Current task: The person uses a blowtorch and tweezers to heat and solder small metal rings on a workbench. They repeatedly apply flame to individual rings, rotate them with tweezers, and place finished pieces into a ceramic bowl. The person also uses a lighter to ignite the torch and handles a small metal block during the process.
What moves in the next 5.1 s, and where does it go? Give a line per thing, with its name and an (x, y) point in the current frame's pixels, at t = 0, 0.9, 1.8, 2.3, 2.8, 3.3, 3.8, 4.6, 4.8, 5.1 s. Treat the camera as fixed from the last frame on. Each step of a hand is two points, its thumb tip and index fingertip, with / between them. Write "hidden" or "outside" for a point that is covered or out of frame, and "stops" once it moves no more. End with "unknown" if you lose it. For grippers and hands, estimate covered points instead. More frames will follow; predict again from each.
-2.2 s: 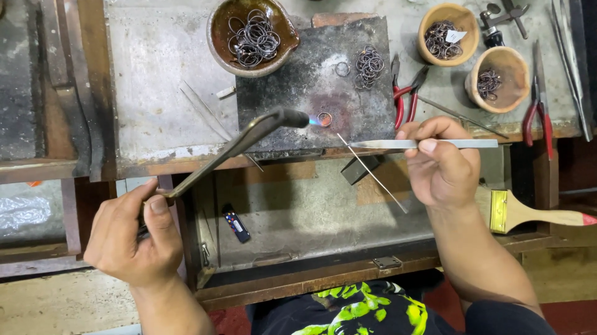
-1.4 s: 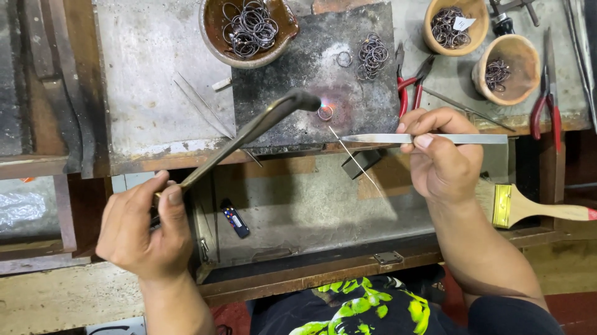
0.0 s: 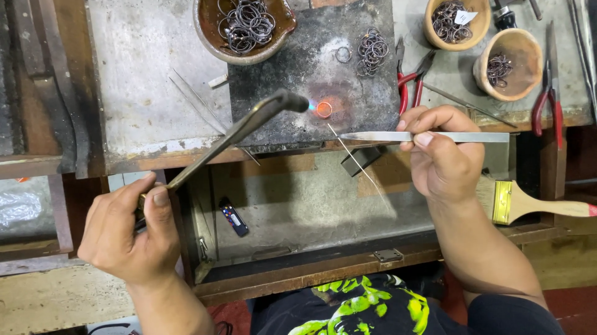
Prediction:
brass blowtorch: (224, 142) (237, 147) (233, 148) (237, 150) (240, 150) (242, 150) (243, 149) (241, 151) (233, 147) (184, 140)
long steel tweezers: (422, 137) (422, 136) (421, 136) (421, 136) (420, 135) (419, 135) (420, 135) (448, 137) stops
thin solder wire: (357, 163) (356, 160) (353, 158) (353, 159) (352, 158) (352, 157) (352, 157) (367, 124) stops
left hand: (156, 190)/(150, 178) (163, 190)/(164, 173) (154, 194)/(155, 174) (162, 192)/(161, 174) (169, 189)/(167, 172) (172, 188)/(170, 172) (173, 187)/(170, 170) (168, 190)/(166, 173) (159, 189)/(158, 172) (131, 194)/(127, 175)
right hand: (420, 140)/(418, 132) (418, 139)/(416, 131) (418, 140)/(415, 131) (417, 140)/(415, 131) (418, 139)/(414, 130) (415, 139)/(413, 130) (414, 138)/(412, 129) (435, 127)/(438, 125) (435, 131)/(438, 127) (435, 135)/(441, 123)

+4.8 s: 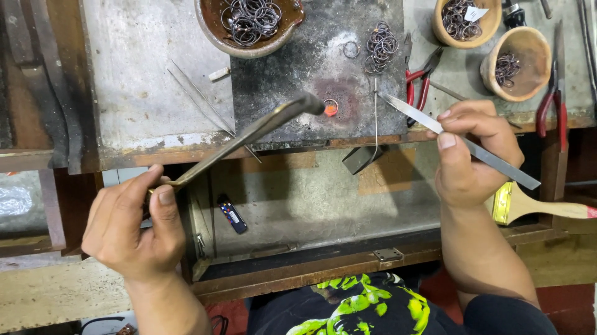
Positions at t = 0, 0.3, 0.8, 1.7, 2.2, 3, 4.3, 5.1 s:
brass blowtorch: (235, 144) (185, 135) (130, 139) stops
long steel tweezers: (457, 139) (454, 139) (436, 141) (456, 127) (478, 158) (496, 98) (429, 133) (446, 140)
small metal ring: (330, 107) (330, 107) (330, 107) (353, 115) (363, 139) hidden hidden hidden
small metal ring: (351, 49) (351, 49) (351, 49) (351, 49) (351, 49) (351, 49) (352, 52) (345, 101)
left hand: (159, 187)/(157, 169) (129, 193)/(124, 171) (83, 215)/(79, 187) (81, 213)/(83, 185) stops
right hand: (444, 131)/(447, 128) (445, 135)/(450, 124) (416, 140)/(426, 127) (448, 130)/(444, 123) (477, 164)/(476, 150) (480, 86)/(479, 79) (408, 125)/(408, 117) (426, 136)/(431, 122)

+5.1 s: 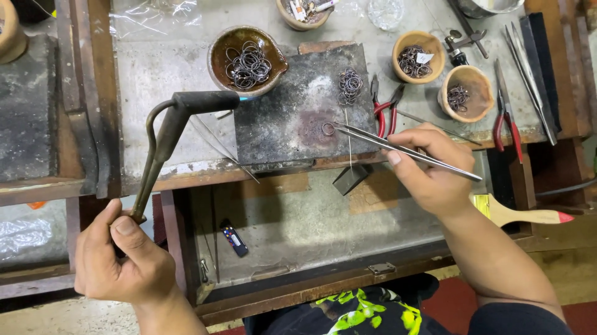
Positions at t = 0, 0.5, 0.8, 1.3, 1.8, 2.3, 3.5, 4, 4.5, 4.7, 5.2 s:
brass blowtorch: (154, 166) (153, 167) (160, 163) (170, 159) (139, 127) (186, 90) (175, 138) stops
long steel tweezers: (407, 152) (423, 137) (438, 123) (457, 140) (476, 156) (472, 161) (575, 134) (561, 126) (478, 136) (456, 104) (593, 72)
left hand: (114, 223)/(114, 202) (115, 221)/(114, 201) (119, 218)/(118, 200) (128, 213)/(125, 197) (126, 197)/(115, 177) (171, 136)/(169, 111) (227, 274)/(225, 271) (229, 270)/(228, 263) (363, 266)/(361, 260) (396, 269)/(388, 264) (382, 251)/(369, 254)
right hand: (391, 150)/(393, 139) (416, 133)/(410, 128) (425, 113)/(425, 105) (450, 133)/(449, 125) (477, 154)/(476, 146) (475, 157)/(472, 149) (570, 126)/(567, 122) (547, 120)/(551, 116) (461, 129)/(460, 121) (432, 92)/(433, 85) (586, 45)/(566, 37)

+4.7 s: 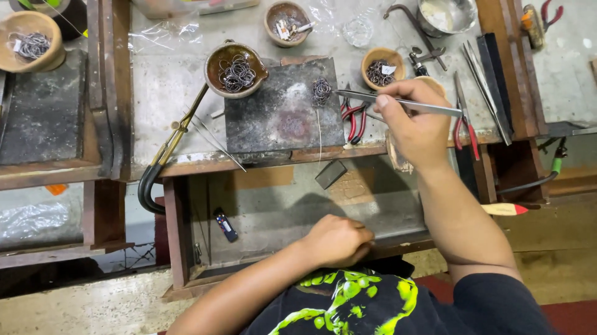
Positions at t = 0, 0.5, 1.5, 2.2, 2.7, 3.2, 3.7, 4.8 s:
long steel tweezers: (398, 102) (500, 78) (450, 147) (369, 171) (394, 163) (410, 142) (399, 110) (372, 121)
thin solder wire: (319, 135) (319, 135) (319, 135) (319, 135) (351, 153) hidden hidden hidden
bunch of metal rings: (321, 91) (321, 91) (321, 91) (321, 91) (321, 91) (321, 91) (321, 91) (315, 106)
small dark metal scoop: (330, 174) (330, 174) (309, 176) (299, 197) (251, 197) (264, 180) (302, 139) (310, 119)
left hand: (367, 247)/(361, 244) (356, 234)/(346, 237) (333, 191)/(319, 177) (294, 214)/(287, 207) (258, 212)/(238, 189) (269, 196)/(250, 171) (309, 156)/(287, 132) (316, 134)/(294, 120)
right hand: (379, 93)/(380, 88) (491, 58)/(481, 53) (451, 140)/(448, 135) (353, 166)/(355, 155) (384, 157)/(378, 155) (404, 140)/(404, 133) (399, 108)/(395, 102) (366, 119)/(366, 113)

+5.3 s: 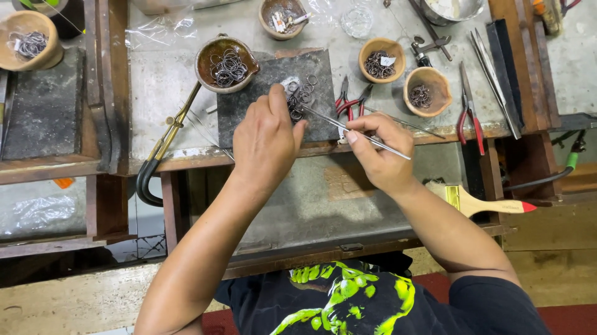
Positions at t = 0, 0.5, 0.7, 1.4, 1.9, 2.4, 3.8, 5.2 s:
long steel tweezers: (356, 132) (454, 112) (493, 107) (530, 143) (509, 134) (385, 99) (344, 115) (351, 123)
bunch of metal rings: (298, 102) (311, 106) (354, 101) (398, 96) (421, 94) stops
small dark metal scoop: (297, 108) (307, 106) (353, 102) (373, 82) (388, 67) (278, 115) (269, 112) (279, 112)
small metal ring: (292, 87) (292, 87) (292, 87) (292, 87) (292, 87) (292, 87) (283, 97) (286, 108)
small metal ring: hidden hidden (309, 90) (309, 90) (309, 90) (309, 90) (309, 90) (293, 102)
left hand: (304, 127)/(277, 89) (317, 128)/(289, 91) (360, 124)/(337, 93) (423, 88)/(427, 74) (379, 86)/(372, 62) (279, 132)/(258, 115) (270, 128)/(249, 108) (285, 127)/(263, 107)
right hand: (347, 128)/(347, 123) (449, 102)/(443, 100) (495, 107)/(494, 100) (531, 144)/(533, 139) (509, 135)/(511, 130) (381, 97)/(380, 91) (333, 111)/(330, 107) (348, 118)/(346, 112)

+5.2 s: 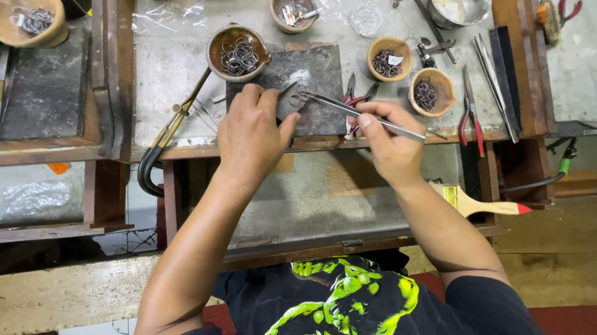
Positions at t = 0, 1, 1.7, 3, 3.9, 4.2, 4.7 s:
long steel tweezers: (364, 116) (498, 169) (481, 166) (484, 122) (461, 115) (480, 117) (470, 116)
small dark metal scoop: (290, 102) hidden (404, 75) (255, 180) (267, 191) stops
left hand: (295, 118)/(274, 97) (416, 86)/(415, 80) (398, 96)/(395, 78) (258, 195)/(238, 177) (269, 205)/(255, 187) stops
right hand: (362, 111)/(359, 105) (508, 172)/(502, 164) (482, 162)/(482, 155) (480, 112)/(475, 110) (456, 113)/(456, 107) (481, 116)/(479, 110) (468, 114)/(463, 109)

